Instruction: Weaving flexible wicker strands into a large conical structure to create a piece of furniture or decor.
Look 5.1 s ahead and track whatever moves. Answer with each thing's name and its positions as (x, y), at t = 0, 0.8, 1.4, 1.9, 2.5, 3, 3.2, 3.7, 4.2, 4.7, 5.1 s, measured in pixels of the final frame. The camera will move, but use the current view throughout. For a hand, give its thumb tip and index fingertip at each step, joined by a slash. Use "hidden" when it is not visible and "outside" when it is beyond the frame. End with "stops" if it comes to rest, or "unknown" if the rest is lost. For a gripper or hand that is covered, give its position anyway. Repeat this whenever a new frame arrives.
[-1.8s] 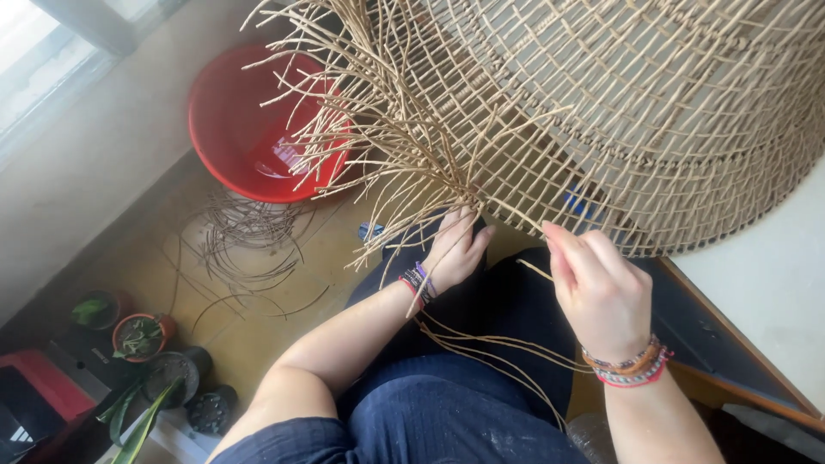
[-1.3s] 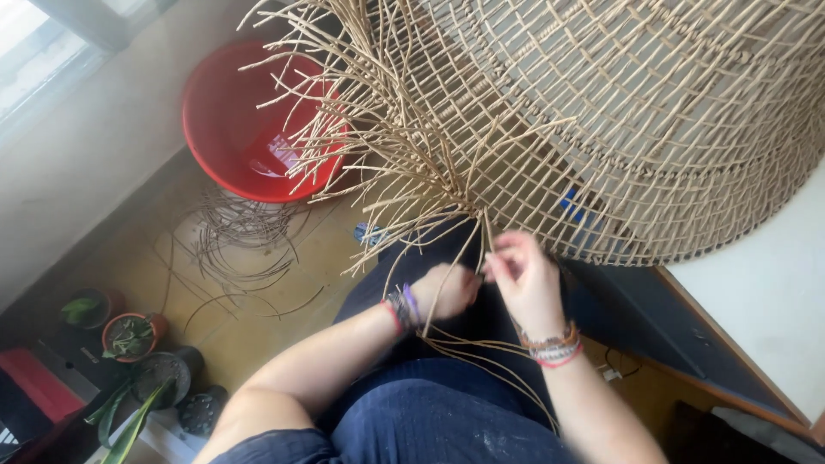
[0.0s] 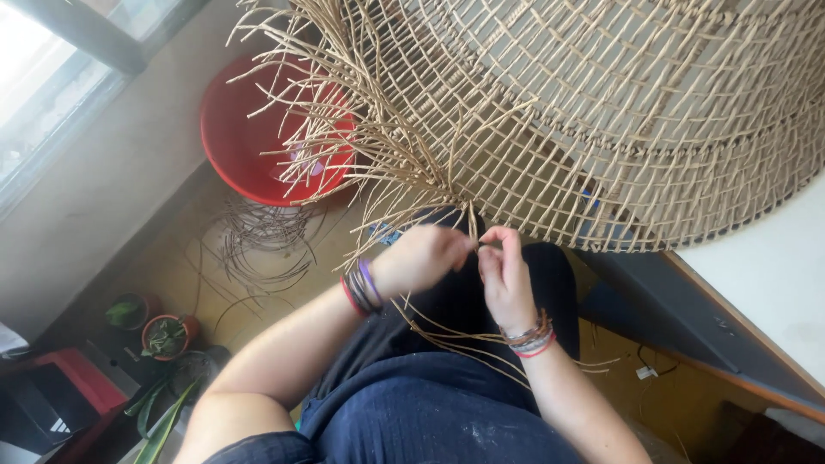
thin wicker strand: (473, 232) (456, 219) (488, 292) (488, 292) (488, 292) (488, 292) (488, 292) (488, 292) (488, 292) hidden hidden
thin wicker strand: hidden hidden (485, 342) (478, 344) (496, 346) (529, 328) (509, 349) (503, 347) (514, 309) (528, 294) (556, 270)
left hand: (468, 245)/(454, 268) (465, 149)/(477, 180) (430, 312)/(454, 282) (445, 339)/(444, 326) (455, 341)/(454, 338) (494, 323)/(527, 285) (423, 240)/(440, 257) (501, 264)/(527, 238) (498, 243)/(523, 265) (485, 230)/(511, 242) (472, 242)/(466, 204)
right hand: (489, 248)/(484, 239) (452, 254)/(461, 252) (486, 313)/(478, 299) (497, 346)/(496, 342) (523, 346)/(520, 344) (549, 333)/(544, 319) (559, 394)/(551, 409) (536, 314)/(520, 322) (511, 327)/(503, 334) (542, 320)/(526, 330) (583, 305)/(577, 273)

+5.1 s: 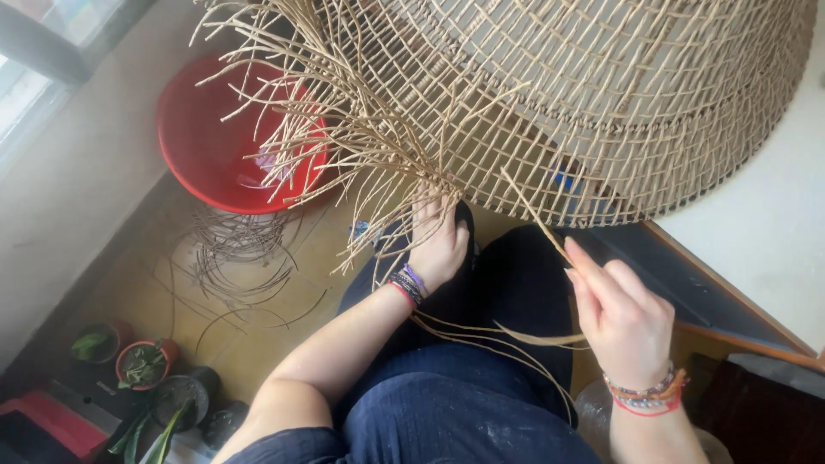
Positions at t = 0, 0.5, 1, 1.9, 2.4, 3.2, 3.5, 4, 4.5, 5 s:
thin wicker strand: (552, 238) (491, 212) (472, 230) (475, 219) (470, 221) (443, 214) (439, 232) (424, 218) (438, 252) (438, 252)
thin wicker strand: hidden hidden hidden hidden (488, 317) (488, 317) (488, 317) (466, 329) (476, 327) (682, 327)
left hand: (463, 224)/(455, 187) (474, 223)/(461, 182) (446, 278)/(449, 296) (475, 251)/(458, 253) (437, 132)/(456, 149) (433, 220)/(439, 244) (435, 259)/(429, 287) (390, 211)/(400, 230) (432, 274)/(426, 255) (525, 284)/(561, 273)
right hand: (579, 271)/(572, 239) (500, 219)/(505, 218) (475, 269)/(461, 265) (484, 243)/(478, 236) (471, 237)/(476, 248) (482, 213)/(481, 178) (476, 200)/(467, 166) (479, 318)/(478, 315) (484, 324)/(481, 325) (635, 278)/(612, 281)

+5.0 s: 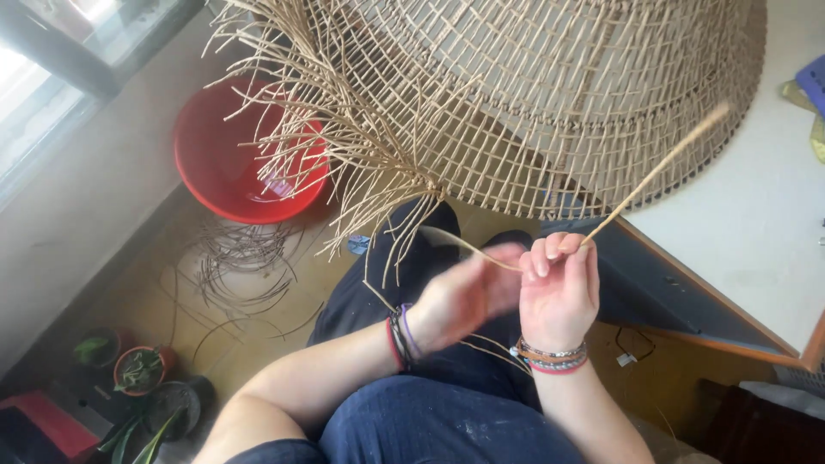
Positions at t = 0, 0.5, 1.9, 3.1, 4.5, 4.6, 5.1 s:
thin wicker strand: (580, 242) (501, 300) (484, 247) (452, 182) (479, 205) (477, 201) (463, 199)
left hand: (484, 253)/(520, 246) (482, 217)/(510, 200) (473, 208)/(504, 227) (476, 209)/(458, 188) (481, 184)/(470, 189) (482, 190)/(474, 172) (435, 195)/(442, 205)
right hand: (586, 247)/(564, 248) (533, 246)/(512, 268) (501, 271)/(486, 294) (478, 206)/(471, 188) (484, 215)/(483, 194) (481, 221)/(479, 210) (474, 222)/(475, 218)

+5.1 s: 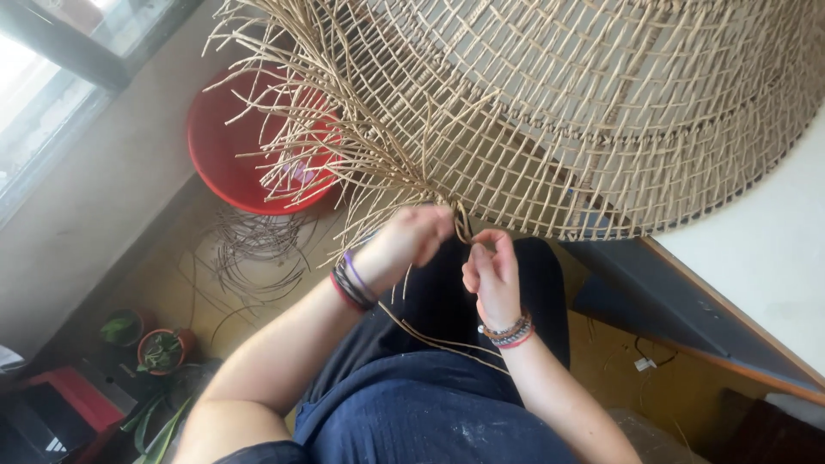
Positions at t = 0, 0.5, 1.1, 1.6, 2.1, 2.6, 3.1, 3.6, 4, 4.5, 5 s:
thin wicker strand: (464, 229) (458, 226) (466, 260) (466, 260) (449, 274) (440, 225) (405, 321) stops
left hand: (435, 224)/(441, 236) (423, 139)/(430, 163) (435, 331)/(431, 335) (460, 275)/(471, 261) (435, 230)/(429, 225) (442, 259)/(438, 248) (361, 240)/(380, 248) (371, 204)/(399, 189) (350, 202)/(387, 174) (371, 185)/(390, 169) (314, 153)/(344, 126)
right hand: (478, 246)/(478, 242) (463, 237)/(468, 272) (467, 345)/(467, 340) (464, 312)/(464, 299) (459, 227)/(449, 238) (451, 208)/(446, 238) (447, 248)/(460, 242) (409, 213)/(422, 151) (387, 251)/(366, 183) (360, 216)/(341, 177) (319, 162)/(329, 103)

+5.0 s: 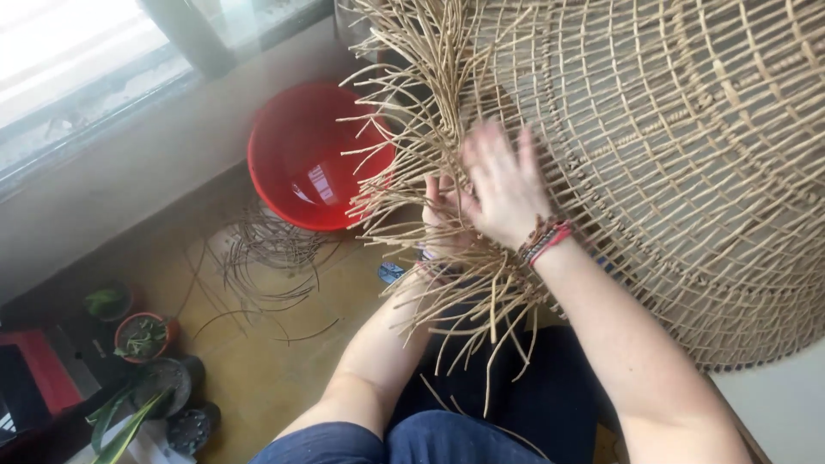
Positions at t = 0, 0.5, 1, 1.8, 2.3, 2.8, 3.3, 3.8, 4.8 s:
large woven wicker cone: (651, 178) (651, 178) (651, 178) (651, 178) (653, 197) (680, 209) (719, 232) stops
thin wicker strand: hidden hidden hidden (489, 407) (489, 407) (489, 407) (460, 387) (506, 369) (606, 395)
left hand: (426, 178)/(455, 162) (388, 154)/(411, 119) (385, 159)/(415, 124) (446, 225)/(500, 226) (495, 235)/(512, 236) (500, 210)/(502, 220) (485, 249)/(470, 275) (552, 391)/(553, 371) (611, 419)/(642, 409)
right hand: (447, 192)/(466, 142) (452, 155)/(461, 123) (427, 178)/(420, 142) (609, 265)/(612, 225) (684, 322)/(664, 317) (655, 335)/(641, 327) (503, 407)/(511, 389) (549, 395)/(548, 391) (783, 399)/(754, 405)

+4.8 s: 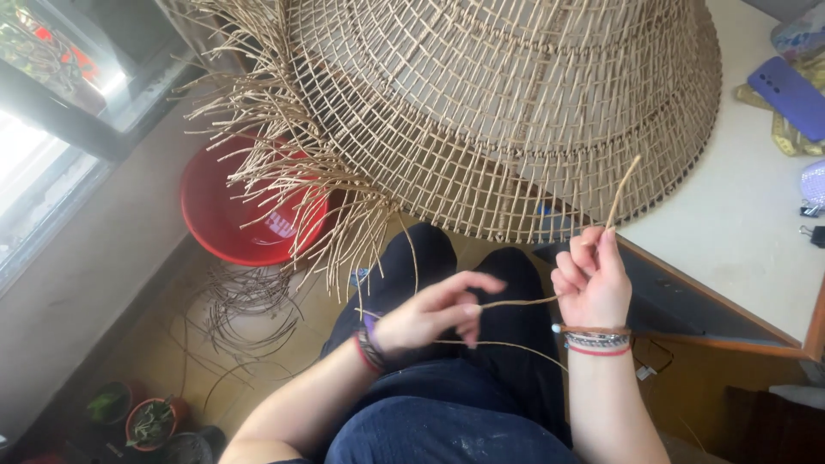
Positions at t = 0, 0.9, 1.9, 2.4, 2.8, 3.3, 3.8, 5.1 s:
thin wicker strand: (539, 300) (474, 289) (523, 286) (465, 221) (435, 227) (432, 250) (433, 245) (426, 254)
left hand: (471, 307)/(496, 287) (459, 246)/(481, 256) (424, 250)/(445, 235) (428, 242)/(411, 208) (417, 218)/(426, 236) (407, 245)/(404, 248) (430, 225)/(412, 214) (377, 208)/(394, 223)
right hand: (615, 228)/(589, 244) (486, 291)/(469, 302) (551, 277)/(544, 260) (461, 216)/(451, 204) (415, 212)/(421, 179) (413, 269)/(419, 252) (435, 240)/(429, 240) (420, 257)/(414, 256)

